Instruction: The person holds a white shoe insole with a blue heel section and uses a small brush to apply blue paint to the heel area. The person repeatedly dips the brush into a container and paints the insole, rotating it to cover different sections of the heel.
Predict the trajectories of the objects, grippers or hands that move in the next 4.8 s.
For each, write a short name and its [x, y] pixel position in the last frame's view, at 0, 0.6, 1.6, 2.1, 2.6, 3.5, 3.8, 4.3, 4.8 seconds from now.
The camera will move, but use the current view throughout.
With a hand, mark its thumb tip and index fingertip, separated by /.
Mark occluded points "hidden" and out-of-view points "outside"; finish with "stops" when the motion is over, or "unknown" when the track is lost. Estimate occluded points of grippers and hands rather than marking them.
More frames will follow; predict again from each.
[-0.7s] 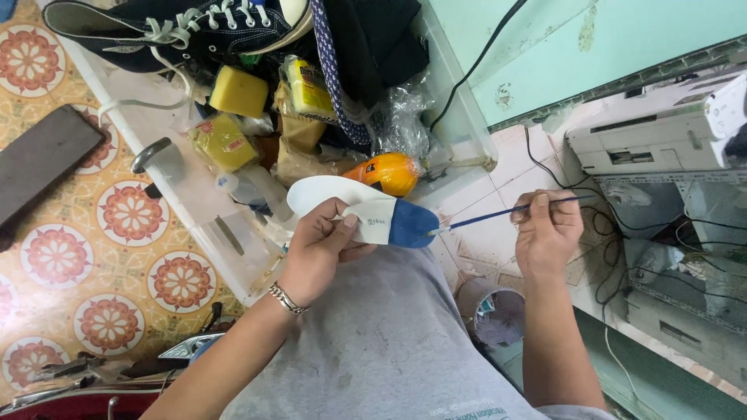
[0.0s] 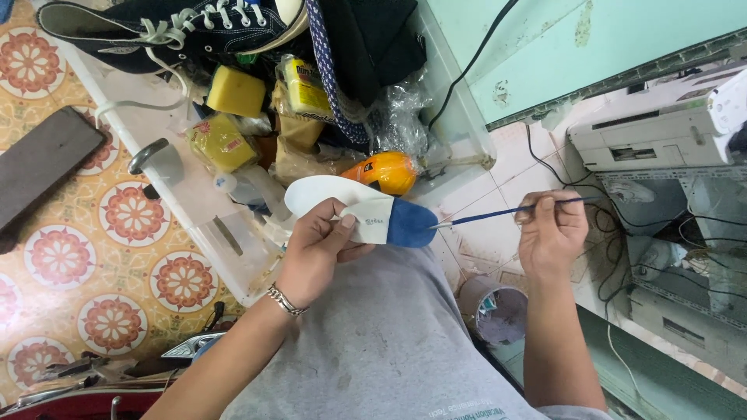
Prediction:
white insole with blue heel: [363, 215] [363, 213] [365, 214] [364, 216] [363, 217] [280, 210] [92, 170] [201, 125] [171, 154]
thin blue paintbrush: [510, 211] [502, 211] [486, 201] [483, 196] [497, 196] [535, 181] [529, 176] [521, 180] [538, 208]
left hand: [347, 216]/[361, 223] [347, 216]/[361, 222] [347, 215]/[361, 223] [347, 215]/[360, 222] [348, 217]/[361, 222] [249, 220]/[254, 223] [43, 213]/[38, 223] [182, 133]/[178, 146] [237, 237]/[242, 209]
right hand: [546, 196]/[547, 196] [535, 196]/[537, 193] [519, 182]/[521, 179] [521, 180]/[521, 179] [536, 180]/[537, 176] [578, 169]/[580, 173] [570, 170]/[577, 170] [560, 175]/[567, 172] [582, 216]/[582, 214]

